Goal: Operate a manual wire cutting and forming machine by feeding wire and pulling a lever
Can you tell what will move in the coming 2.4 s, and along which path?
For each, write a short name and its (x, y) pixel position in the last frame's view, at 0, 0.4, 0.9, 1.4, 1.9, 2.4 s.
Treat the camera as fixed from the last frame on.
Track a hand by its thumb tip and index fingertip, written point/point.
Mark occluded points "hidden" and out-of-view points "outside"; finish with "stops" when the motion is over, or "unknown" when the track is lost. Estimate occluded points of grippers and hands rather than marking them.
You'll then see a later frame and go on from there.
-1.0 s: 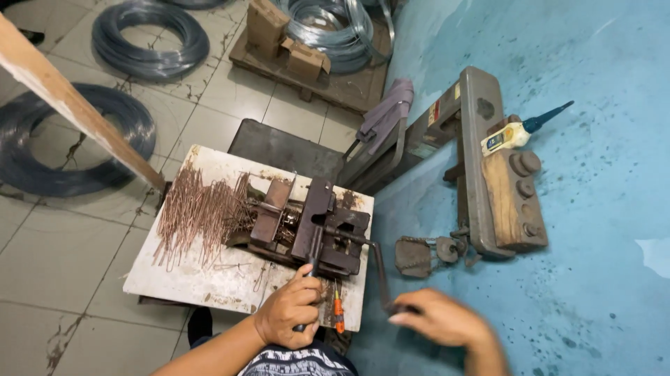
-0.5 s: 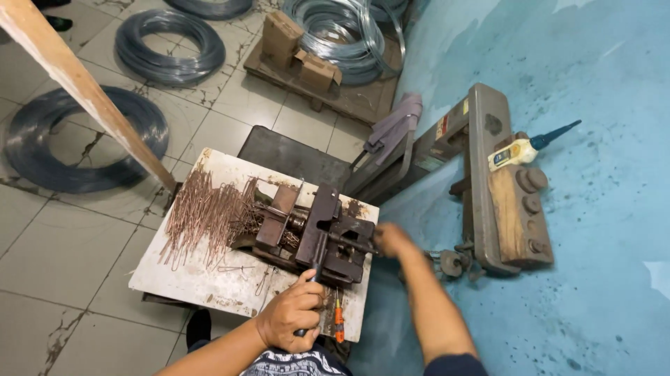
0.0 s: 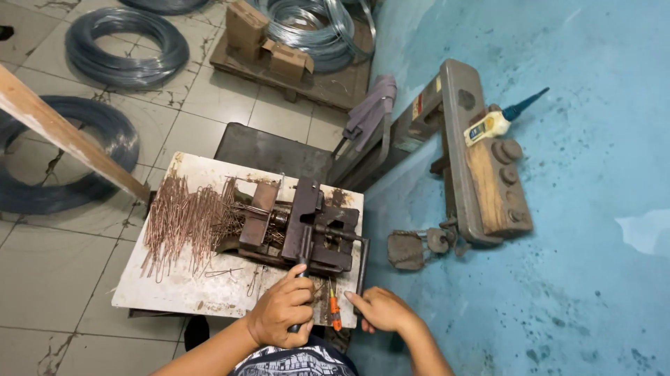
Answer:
metal crank handle: (362, 266) (362, 263) (377, 268) stops
dark hinged machine lever: (306, 243) (308, 215) (324, 128) (321, 119) stops
left hand: (309, 319)/(301, 318) (344, 244)/(331, 254) (344, 112)/(335, 88) (316, 138)/(315, 103) (285, 216)/(275, 225) (283, 224)/(271, 234)
right hand: (345, 292)/(366, 329) (355, 290)/(355, 288) (371, 293)/(384, 278) (370, 293)/(377, 293) (368, 293)/(372, 292) (372, 295)/(377, 296)

